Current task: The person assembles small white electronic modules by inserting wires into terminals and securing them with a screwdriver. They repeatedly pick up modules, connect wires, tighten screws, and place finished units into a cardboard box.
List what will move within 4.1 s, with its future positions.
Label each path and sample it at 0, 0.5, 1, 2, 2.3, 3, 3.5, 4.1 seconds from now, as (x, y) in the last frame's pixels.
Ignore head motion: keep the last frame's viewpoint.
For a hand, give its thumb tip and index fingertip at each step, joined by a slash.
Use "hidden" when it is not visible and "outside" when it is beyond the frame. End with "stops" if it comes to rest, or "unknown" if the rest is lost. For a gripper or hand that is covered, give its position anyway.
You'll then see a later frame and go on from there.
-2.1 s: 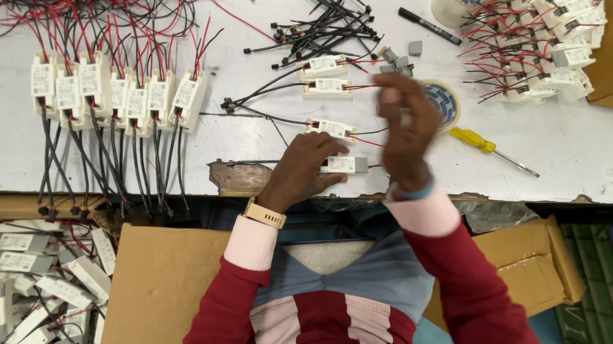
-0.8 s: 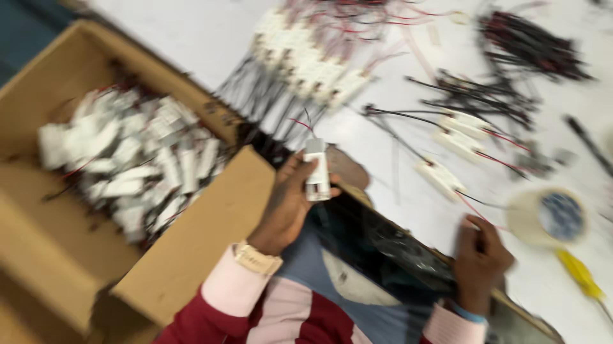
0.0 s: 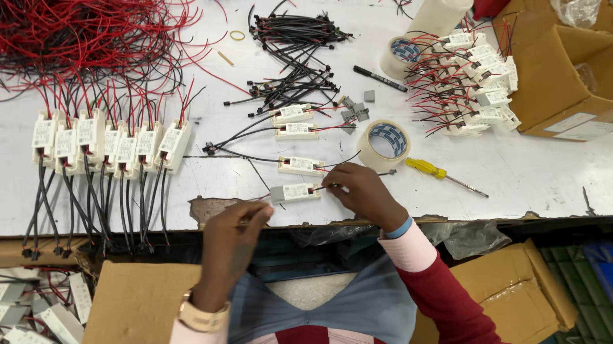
white wired electronic module: (295, 193) (300, 181) (304, 189) (301, 191) (301, 192) (303, 191) (302, 191) (297, 194)
left hand: (268, 216)/(266, 210) (309, 193)/(306, 169) (309, 205)/(305, 182) (310, 206)/(305, 185) (312, 206)/(306, 183) (314, 206)/(314, 182) (312, 207)/(306, 184) (311, 205)/(303, 189)
right hand: (332, 194)/(326, 185) (341, 133)/(349, 125) (399, 103)/(393, 89) (321, 202)/(318, 189) (320, 204)/(326, 196) (318, 203)/(321, 179) (357, 132)/(345, 123) (281, 152)/(293, 143)

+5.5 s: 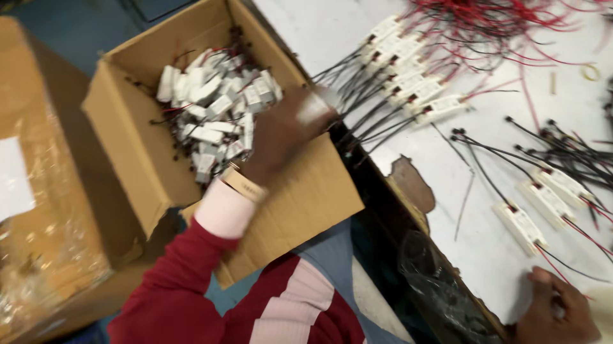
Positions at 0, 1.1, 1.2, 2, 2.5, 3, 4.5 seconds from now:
white wired electronic module: (520, 227) (520, 242) (519, 241) (514, 250) (517, 253) (517, 253) (499, 249)
small grey end cap: hidden hidden hidden hidden (560, 263) (541, 271) hidden
left hand: (329, 118)/(317, 93) (517, 254)/(536, 239) (513, 254)/(529, 240) (525, 271)/(549, 262) (518, 278)/(535, 254) (516, 280)/(536, 257) (504, 279)/(520, 255)
right hand: (536, 282)/(534, 280) (553, 291)/(563, 289) (592, 292)/(596, 294) outside (549, 273)/(566, 268) (530, 281)/(546, 274) (539, 208)/(583, 206)

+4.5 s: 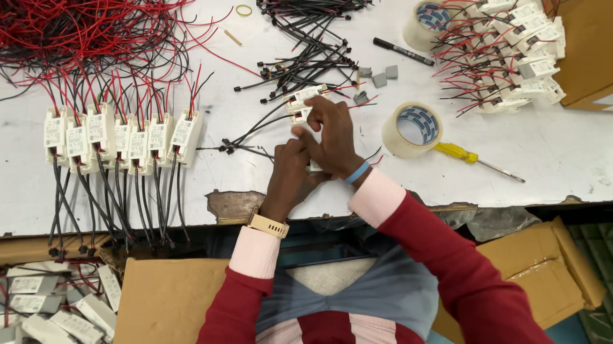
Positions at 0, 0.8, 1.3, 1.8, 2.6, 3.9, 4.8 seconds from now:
white wired electronic module: (314, 163) (332, 150) (313, 142) (323, 153) (323, 163) stops
small grey end cap: hidden hidden hidden (379, 73) (341, 160) (344, 162) (347, 161)
left hand: (334, 178)/(325, 155) (334, 163)/(314, 144) (325, 147)/(311, 121) (326, 165)/(328, 142) (339, 179)/(334, 154) (338, 181)/(337, 154) (339, 180)/(328, 159)
right hand: (294, 124)/(308, 99) (354, 155)/(357, 143) (351, 139)/(343, 134) (373, 71)/(373, 63) (338, 173)/(345, 154) (345, 174)/(343, 156) (349, 61)/(348, 59)

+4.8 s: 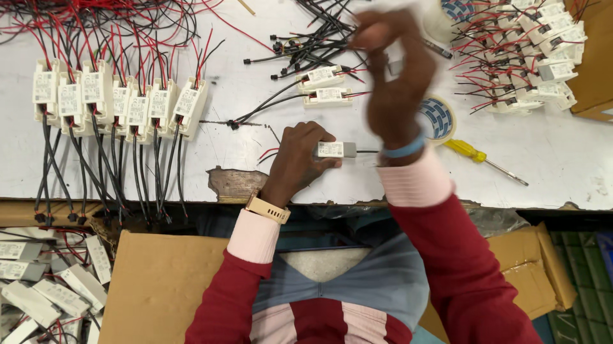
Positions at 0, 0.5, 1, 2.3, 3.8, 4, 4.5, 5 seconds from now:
white wired electronic module: (329, 149) (330, 151) (329, 153) (304, 174) hidden hidden hidden hidden
white wired electronic module: (328, 96) (328, 96) (328, 96) (328, 96) (328, 96) (328, 96) (328, 96) (340, 141)
left hand: (340, 168)/(330, 145) (340, 168)/(330, 144) (341, 168)/(330, 144) (299, 176)/(324, 166) (238, 227)/(238, 219) (324, 172)/(319, 167) (342, 146)/(338, 145) (344, 152)/(338, 123)
right hand: (370, 44)/(368, 41) (357, 65)/(366, 52) (313, 98)/(321, 60) (347, 162)/(343, 156) (334, 165)/(328, 158) (343, 154)/(336, 145) (385, 51)/(385, 42) (361, 102)/(348, 99)

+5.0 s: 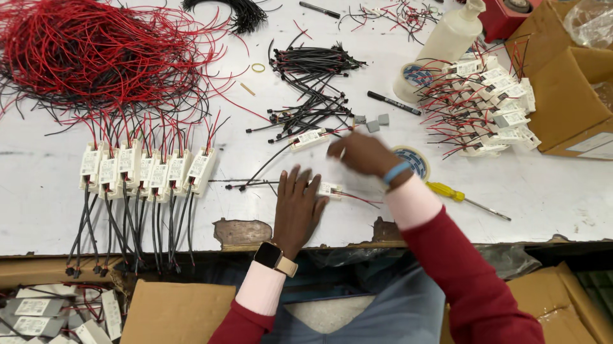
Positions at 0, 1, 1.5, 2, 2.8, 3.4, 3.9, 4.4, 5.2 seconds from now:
white wired electronic module: (324, 190) (333, 209) (326, 203) (329, 205) (330, 205) (330, 206) (330, 206) (333, 204) (328, 207)
small grey end cap: hidden (360, 125) (339, 198) (342, 203) (344, 203) (342, 203) (344, 202) (346, 200) hidden
left hand: (326, 199)/(319, 174) (335, 217)/(338, 201) (332, 217)/(328, 194) stops
right hand: (343, 157)/(332, 155) (354, 136)/(352, 119) (341, 210)/(336, 190) (347, 213)/(342, 195) (334, 127)/(339, 125) (340, 213)/(334, 193) (345, 216)/(342, 195) (367, 118)/(369, 110) (303, 172)/(305, 157)

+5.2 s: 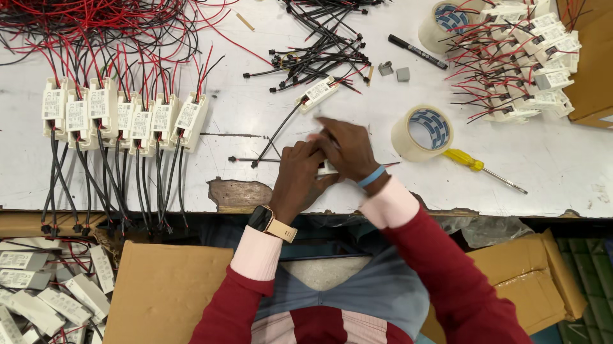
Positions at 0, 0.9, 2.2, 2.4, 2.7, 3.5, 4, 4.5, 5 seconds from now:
small grey end cap: (403, 74) hidden (383, 146) (358, 156) (347, 165) (346, 167) (350, 165) stops
left hand: (342, 181)/(333, 158) (335, 178)/(337, 164) (321, 172)/(349, 149) (322, 175)/(334, 146) (327, 178)/(336, 149) (330, 179)/(341, 157) (329, 177)/(343, 158) (335, 179)/(334, 148) (337, 179)/(333, 157)
right hand: (311, 129)/(313, 110) (382, 85)/(392, 83) (377, 162)/(385, 130) (355, 168)/(356, 143) (345, 176)/(343, 155) (346, 178)/(344, 159) (349, 179)/(349, 156) (403, 100)/(415, 89) (330, 89)/(330, 85)

